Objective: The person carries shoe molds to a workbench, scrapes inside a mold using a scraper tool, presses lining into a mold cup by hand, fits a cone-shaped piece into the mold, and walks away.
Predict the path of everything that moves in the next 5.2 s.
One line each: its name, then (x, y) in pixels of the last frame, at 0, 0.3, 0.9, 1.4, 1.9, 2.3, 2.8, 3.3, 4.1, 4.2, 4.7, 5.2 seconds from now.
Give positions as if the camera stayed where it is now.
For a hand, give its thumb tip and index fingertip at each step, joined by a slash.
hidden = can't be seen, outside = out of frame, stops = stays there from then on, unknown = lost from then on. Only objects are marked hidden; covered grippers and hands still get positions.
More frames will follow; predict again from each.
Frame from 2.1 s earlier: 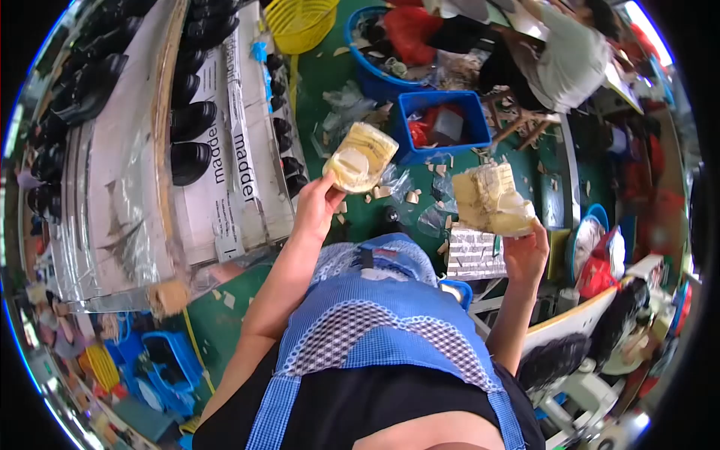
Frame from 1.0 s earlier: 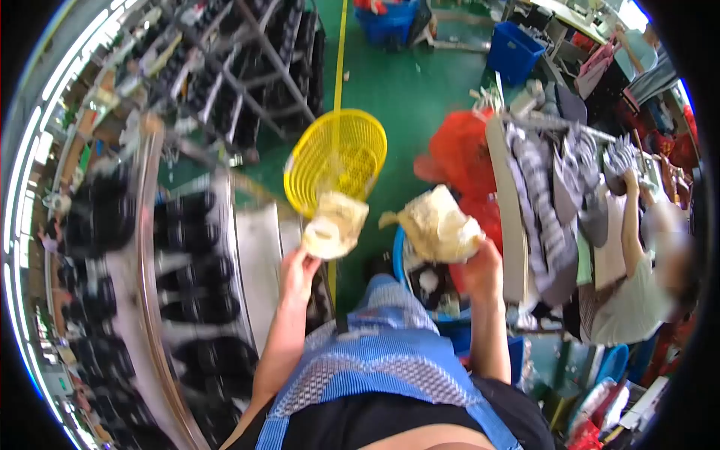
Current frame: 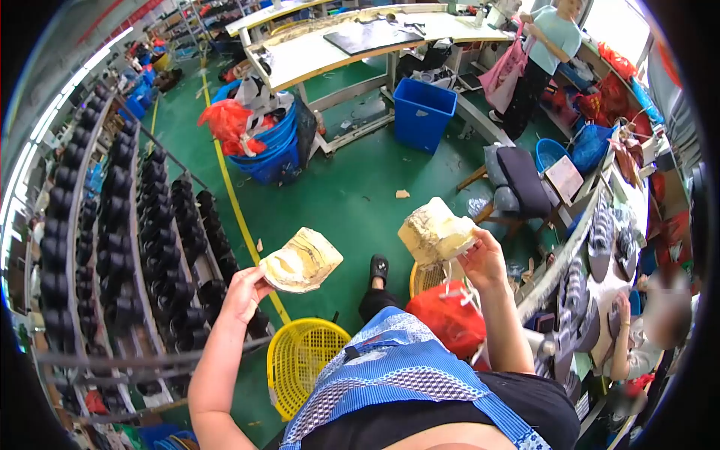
yellowed glue-crusted container: (302, 260) (302, 152) (298, 53) (306, 45) stops
yellowed glue-crusted container with white rim: (435, 233) (423, 137) (373, 48) (365, 29) (363, 29) (363, 30) (360, 29) (347, 27) stops
green scraper brush: hidden (395, 35) (395, 35) (395, 35) (395, 35) (395, 35) (399, 33) (362, 9) (356, 13) stops
left hand: (263, 265)/(274, 265) (272, 133)/(280, 139) (288, 30)/(289, 36) (302, 26)/(299, 30) (306, 23)/(304, 24) (316, 11)/(315, 10) (354, 18)/(352, 21) (337, 13)/(338, 17) stops
right hand: (478, 228)/(465, 225) (450, 117)/(442, 119) (388, 29)/(385, 32) (372, 15)/(369, 17) (368, 14)/(364, 19) (389, 24)/(391, 28) (399, 36)/(403, 36) (367, 8)/(368, 9) (364, 13)/(364, 13) stops

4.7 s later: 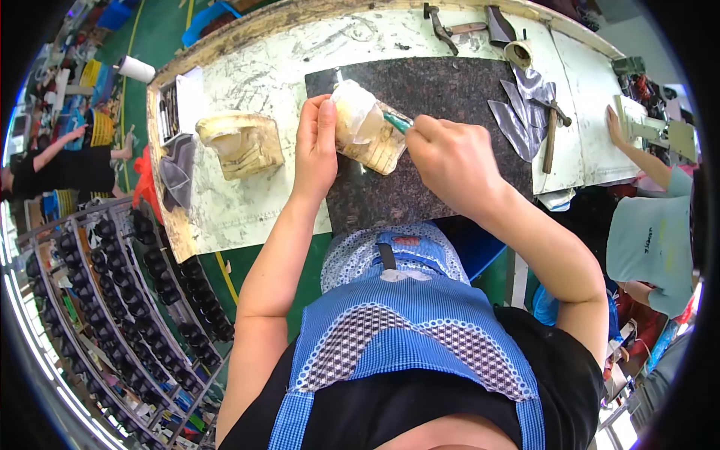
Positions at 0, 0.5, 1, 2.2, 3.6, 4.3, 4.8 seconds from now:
green scraper brush: (397, 121) (405, 143) (407, 134) (390, 148) stops
cream cone-shaped cup: (518, 54) (518, 54) (518, 54) (518, 54) (478, 210) (473, 209) (473, 220)
left hand: (327, 102)/(340, 101) (327, 102)/(342, 103) (325, 101)/(341, 101) (307, 124)/(320, 115) (482, 278)/(504, 216) (466, 303)/(504, 217) (468, 307)/(519, 225)
right hand: (420, 157)/(424, 156) (424, 168)/(432, 170) (430, 130)/(432, 137) (512, 89)/(522, 73) (503, 236)/(501, 237) (492, 246)/(493, 244) (495, 258)/(498, 259)

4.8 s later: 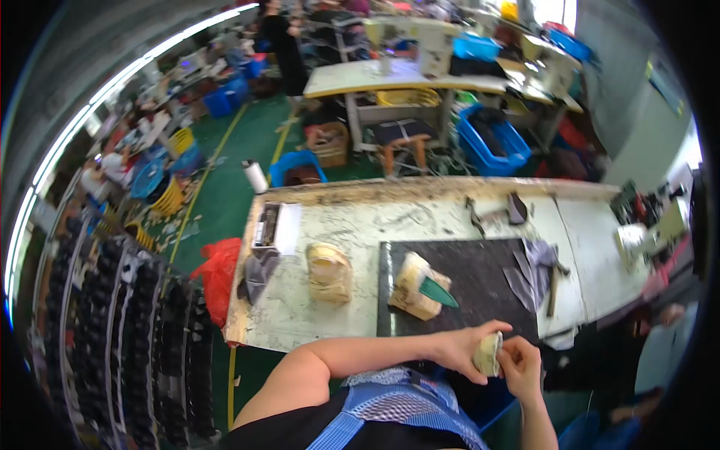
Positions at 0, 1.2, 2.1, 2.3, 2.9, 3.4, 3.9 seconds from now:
cream cone-shaped cup: (487, 354) (478, 387) (473, 386) (467, 389) (472, 392) (472, 390) (466, 381)
left hand: (482, 378)/(512, 323) (501, 408)/(511, 400) (505, 402)/(503, 402) (502, 404)/(498, 408) (498, 405)/(502, 404) (503, 408)/(501, 415) (500, 407)/(490, 424)
right hand: (499, 350)/(501, 351) (518, 390)/(514, 391) (510, 396)/(506, 392) (509, 400)/(507, 402) (512, 395)/(510, 395) (506, 410)/(506, 409) (508, 414)/(502, 418)

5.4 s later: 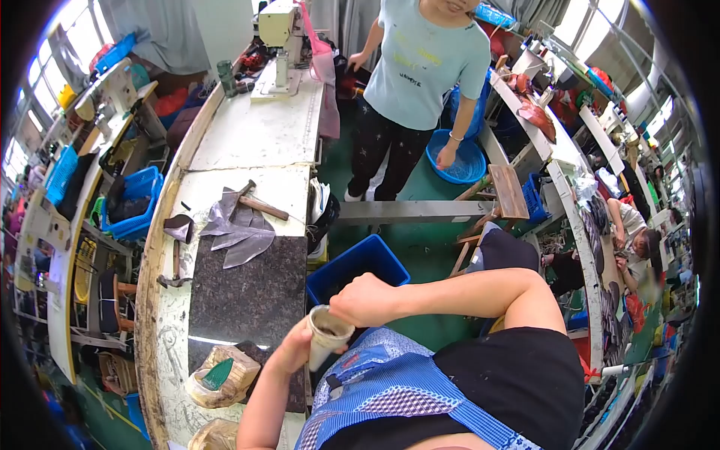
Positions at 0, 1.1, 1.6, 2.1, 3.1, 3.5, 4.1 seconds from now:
cream cone-shaped cup: (327, 331) (318, 342) (302, 318) (316, 325) (297, 326) (299, 333) (288, 344)
left hand: (314, 338)/(346, 325) (334, 368)/(328, 329) (326, 337)/(309, 309) (330, 345)/(315, 313) (320, 350)/(309, 322) (317, 363)/(318, 339) (296, 378)/(313, 353)
right hand: (335, 320)/(351, 313) (340, 347)/(358, 342) (323, 270)/(313, 277) (321, 309)/(327, 306) (300, 309)/(309, 311) (294, 315)/(304, 311) (287, 325)/(297, 322)

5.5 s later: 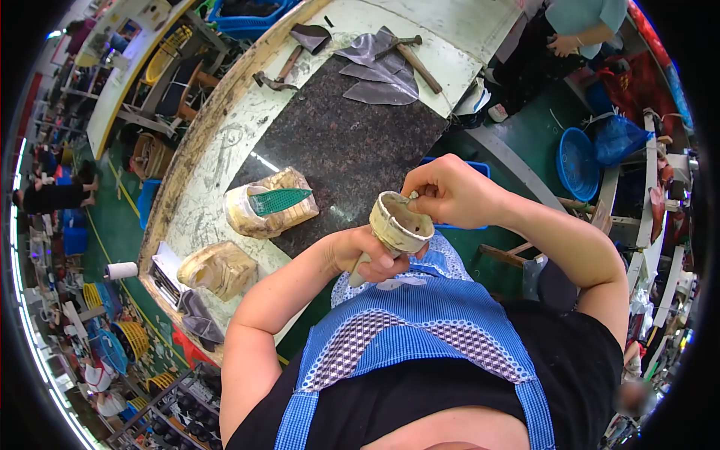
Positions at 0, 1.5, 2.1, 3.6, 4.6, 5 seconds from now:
cream cone-shaped cup: (399, 223) (421, 203) (403, 250) (364, 212) (349, 149) (356, 155)
blue rectangular waste bin: (459, 191) (459, 191) (459, 191) (459, 191) (459, 191) (446, 183)
left hand: (390, 263)/(419, 254) (428, 240)/(433, 198) (382, 283)/(420, 240) (364, 263)/(383, 205) (378, 173)/(351, 135) (382, 183)/(378, 154)
right hand: (419, 209)/(413, 206) (431, 179)/(442, 201) (429, 251)/(423, 249) (374, 199)/(395, 217) (467, 126)/(455, 132) (472, 171)/(481, 189)

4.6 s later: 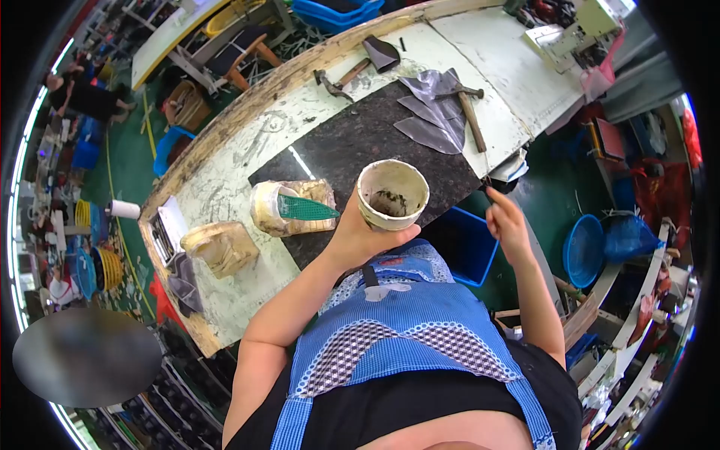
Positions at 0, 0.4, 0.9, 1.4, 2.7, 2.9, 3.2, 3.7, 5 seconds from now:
yellowed glue-crusted container with white rim: (292, 208) (292, 208) (292, 208) (292, 208) (295, 211) (298, 201) (262, 120) (249, 125) hidden
cream cone-shaped cup: (393, 195) (396, 201) (378, 223) (364, 220) (293, 196) (285, 183) (254, 96) (234, 106) hidden
left hand: (411, 227)/(399, 181) (411, 236)/(415, 206) (404, 256)/(382, 208) (390, 262)/(365, 213) (230, 191)/(257, 169) (209, 173)/(233, 149) (146, 203)/(143, 182) (217, 312)/(217, 303) (247, 346)/(246, 342)
right hand: (499, 200)/(487, 200) (486, 235)/(489, 253) (480, 248)/(479, 248) (384, 277)/(369, 233) (316, 213)/(315, 189) (306, 197)/(310, 177) (268, 116)/(287, 112) (245, 117)/(267, 116) (295, 328)/(307, 334)

